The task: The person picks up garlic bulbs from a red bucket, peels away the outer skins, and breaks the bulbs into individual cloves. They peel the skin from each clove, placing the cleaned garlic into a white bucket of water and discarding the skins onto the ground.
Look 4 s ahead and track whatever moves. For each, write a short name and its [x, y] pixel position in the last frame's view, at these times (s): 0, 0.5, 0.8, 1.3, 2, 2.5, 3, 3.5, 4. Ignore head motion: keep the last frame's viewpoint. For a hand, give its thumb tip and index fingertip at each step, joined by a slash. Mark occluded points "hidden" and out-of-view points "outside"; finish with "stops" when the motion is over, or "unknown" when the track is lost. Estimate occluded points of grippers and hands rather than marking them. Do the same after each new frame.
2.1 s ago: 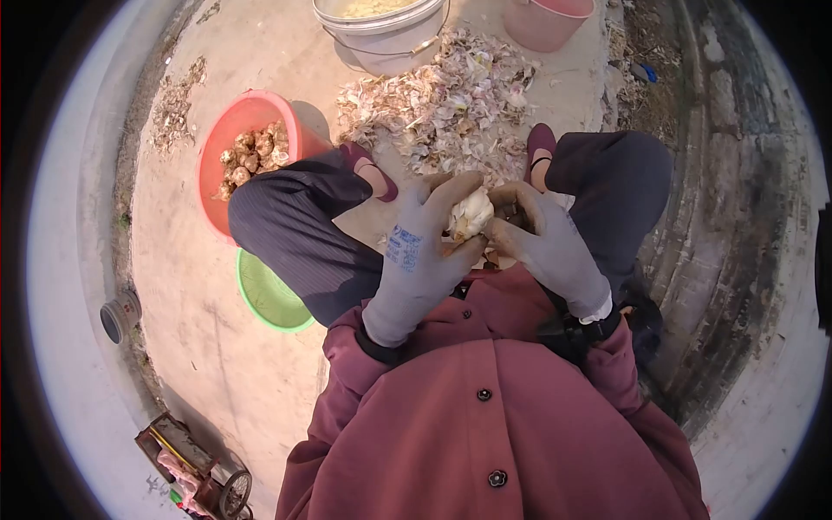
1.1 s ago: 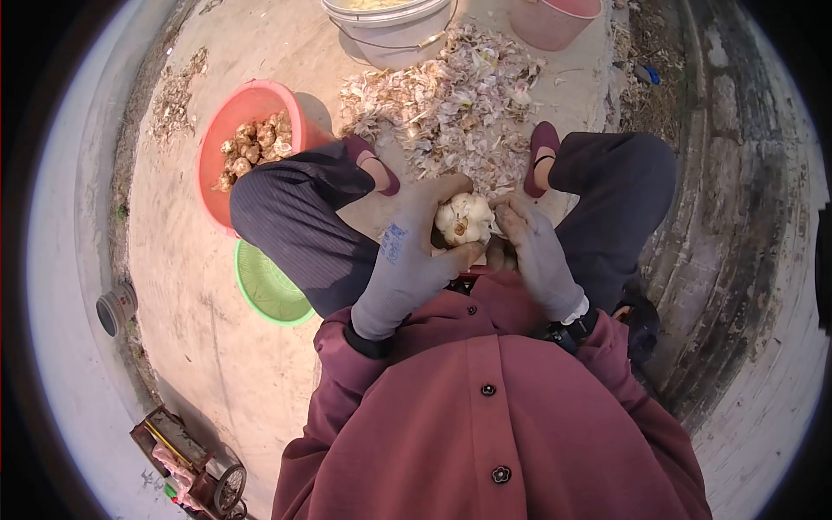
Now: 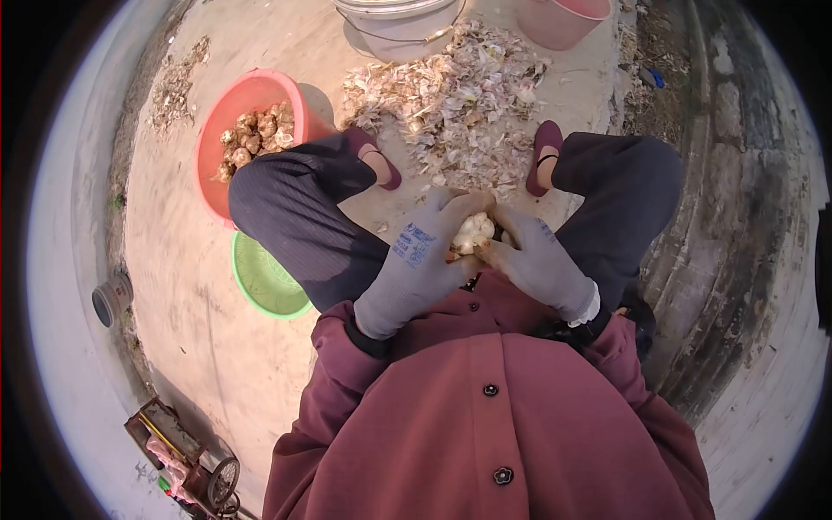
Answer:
garlic bulb: [473, 233] [487, 233] [479, 228] [466, 205] [461, 198] [464, 200] [479, 208] [471, 194] [490, 176]
left hand: [473, 259]/[486, 199] [492, 254]/[497, 196] [484, 246]/[490, 184] [473, 227]/[460, 166] [470, 217]/[458, 167] [467, 218]/[460, 169] [474, 230]/[472, 177] [470, 217]/[465, 161] [489, 189]/[488, 154]
right hand: [478, 246]/[476, 227] [492, 234]/[492, 213] [489, 219]/[484, 207] [518, 201]/[487, 197] [505, 200]/[486, 195] [488, 210]/[483, 201] [489, 219]/[480, 206] [488, 204]/[481, 185] [521, 218]/[516, 193]

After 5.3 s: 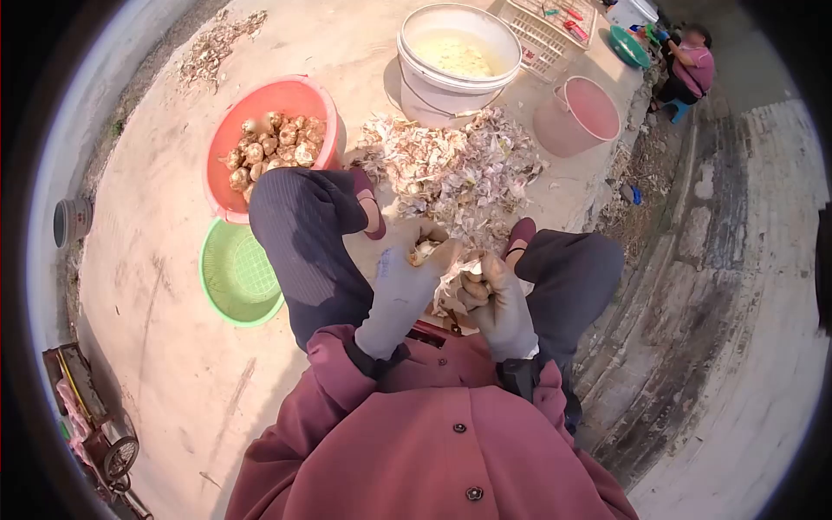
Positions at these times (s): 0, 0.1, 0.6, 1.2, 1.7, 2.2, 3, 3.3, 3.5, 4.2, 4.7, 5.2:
garlic bulb: [430, 256] [440, 268] [454, 283] [457, 276] [430, 247] [433, 240] [475, 270] [482, 269] [483, 278] [485, 284] [472, 267] [457, 269]
handful of peeled garlic cloves: hidden hidden hidden [501, 280] [606, 63] [590, 37] hidden hidden hidden hidden hidden hidden
left hand: [446, 248]/[438, 234] [454, 274]/[446, 252] [466, 288]/[465, 273] [475, 284]/[471, 271] [447, 252]/[435, 232] [441, 260]/[436, 223] [475, 287]/[482, 244] [480, 277]/[487, 240] [474, 286]/[486, 247] [475, 301]/[497, 251] [463, 282]/[473, 237] [452, 284]/[455, 242]
right hand: [496, 257]/[476, 266] [489, 261]/[466, 269] [485, 263]/[475, 264] [510, 265]/[494, 264] [631, 50]/[608, 30] [571, 36]/[593, 17] [479, 274]/[486, 258] [495, 282]/[506, 258] [503, 283]/[510, 263] [505, 277]/[505, 270] [519, 269]/[519, 258] [506, 271]/[516, 257]

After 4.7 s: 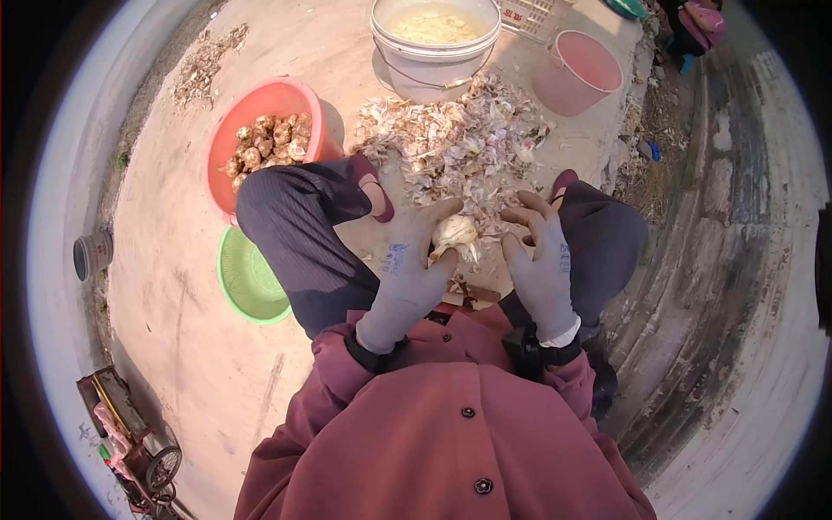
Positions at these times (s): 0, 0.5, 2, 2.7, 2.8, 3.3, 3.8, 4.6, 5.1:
garlic bulb: [455, 234] [442, 239] [469, 271] [452, 247] [451, 247] [464, 267] [466, 277] [419, 244] [459, 257]
handful of peeled garlic cloves: hidden hidden hidden [504, 255] [502, 256] [492, 262] [492, 270] [492, 262] hidden
left hand: [447, 252]/[452, 202] [439, 255]/[437, 210] [462, 288]/[477, 242] [447, 260]/[449, 216] [448, 262]/[452, 217] [445, 279]/[473, 237] [450, 286]/[470, 243] [424, 256]/[431, 218] [475, 258]/[463, 251]
right hand: [511, 232]/[509, 219] [508, 237]/[518, 221] [480, 270]/[466, 264] [486, 247]/[479, 238] [504, 240]/[500, 234] [476, 268]/[468, 253] [476, 267]/[466, 262] [504, 255]/[483, 244] [492, 231]/[479, 227]

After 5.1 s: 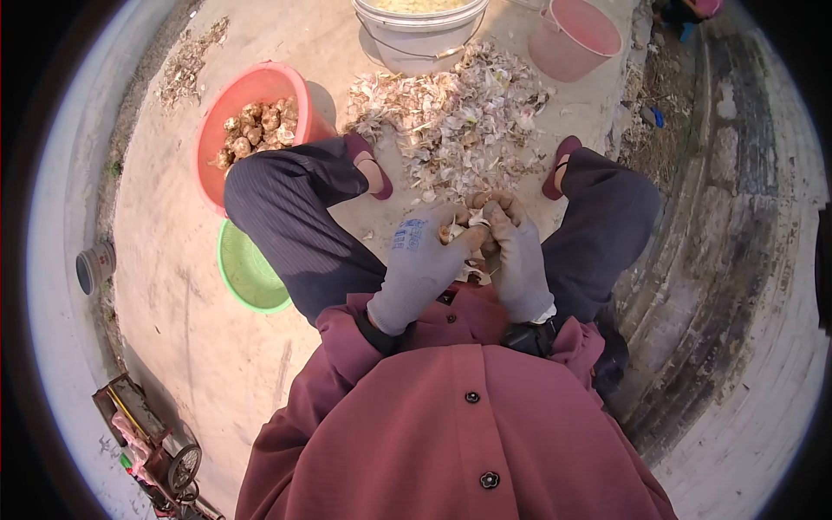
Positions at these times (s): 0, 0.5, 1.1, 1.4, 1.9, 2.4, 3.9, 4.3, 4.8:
garlic bulb: [459, 231] [451, 232] [441, 231] [431, 226] [449, 227] [474, 245] hidden [458, 210] [474, 229]
handful of peeled garlic cloves: hidden hidden hidden [482, 208] [483, 208] [485, 208] [505, 202] [515, 207] [489, 228]
left hand: [476, 232]/[464, 225] [466, 236]/[463, 230] [453, 234]/[452, 227] [453, 223]/[459, 221] [466, 224]/[453, 210] [476, 250]/[475, 239] [489, 238]/[490, 228] [466, 218]/[464, 199] [476, 226]/[476, 204]
right hand: [493, 202]/[479, 199] [479, 201]/[468, 203] [472, 216]/[458, 211] [494, 198]/[470, 199] [489, 210]/[475, 215] [497, 197]/[479, 200] [515, 187]/[496, 185] [529, 189]/[505, 181] [499, 204]/[471, 191]

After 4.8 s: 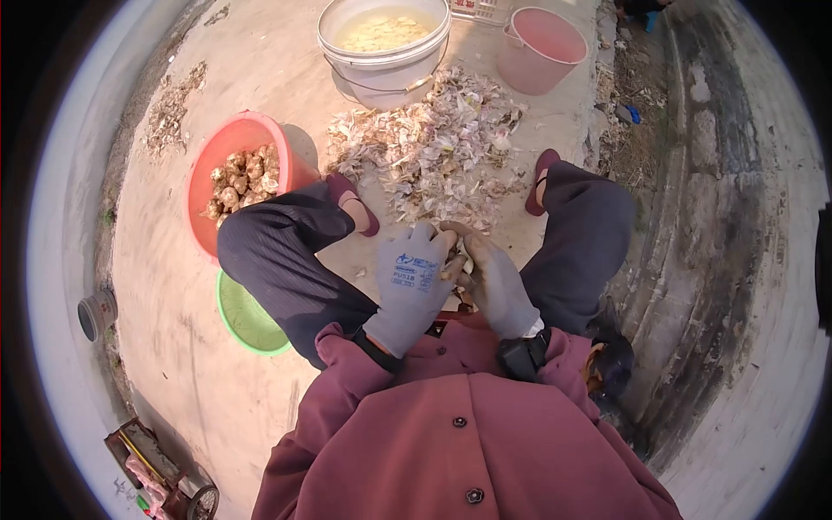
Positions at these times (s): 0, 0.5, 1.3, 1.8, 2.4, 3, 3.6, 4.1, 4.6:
garlic bulb: [452, 265] [424, 252] [424, 262] [421, 254] [421, 255] [420, 259] [415, 244] [423, 230] [464, 254]
handful of peeled garlic cloves: [467, 263] [459, 278] [454, 269] [450, 263] [449, 255] [462, 250] hidden hidden hidden
left hand: [454, 261]/[452, 241] [431, 245]/[426, 241] [446, 258]/[437, 259] [438, 253]/[435, 258] [433, 247]/[430, 255] [429, 254]/[420, 254] [404, 235]/[415, 216] [429, 256]/[419, 211] [464, 290]/[457, 220]
right hand: [473, 239]/[446, 229] [468, 250]/[440, 248] [457, 254]/[442, 231] [458, 253]/[441, 234] [464, 249]/[446, 246] [479, 234]/[452, 240] unknown

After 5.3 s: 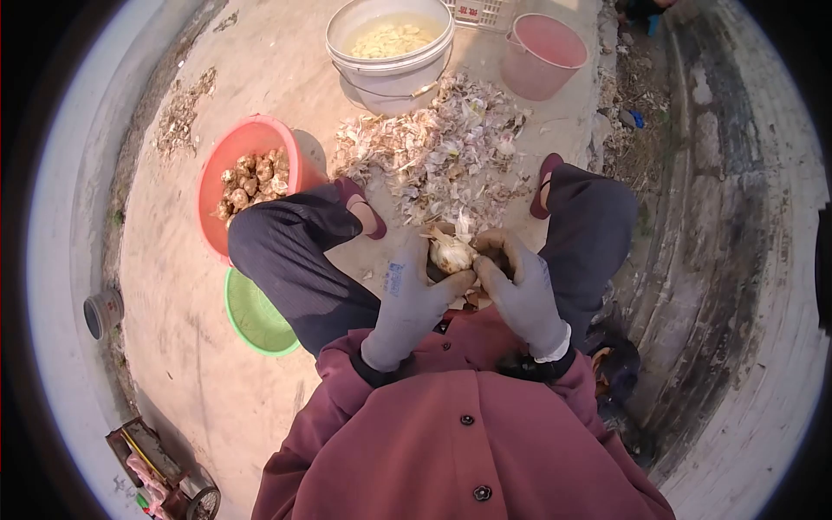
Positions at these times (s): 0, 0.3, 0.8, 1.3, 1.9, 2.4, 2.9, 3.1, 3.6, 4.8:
garlic bulb: [451, 252] [458, 265] [448, 253] [413, 237] [420, 243] [423, 243] [420, 245] [422, 246] [415, 244] [402, 223]
single garlic clove: hidden hidden [476, 260] [490, 246] [483, 241] hidden hidden hidden [483, 240] hidden
left hand: [470, 277]/[451, 234] [468, 284]/[456, 239] [461, 282]/[443, 233] [433, 258]/[410, 220] [436, 264]/[420, 229] [440, 263]/[420, 226] [437, 266]/[421, 230] [437, 266]/[420, 232] [426, 262]/[412, 233] [418, 243]/[395, 212]
right hand: [481, 263]/[478, 244] [484, 260]/[481, 251] [490, 248]/[471, 245] [496, 239]/[480, 230] [485, 242]/[469, 230] [483, 245]/[466, 248] [479, 252]/[465, 240] [482, 243]/[464, 240] [488, 242]/[470, 224] [476, 60]/[471, 46]

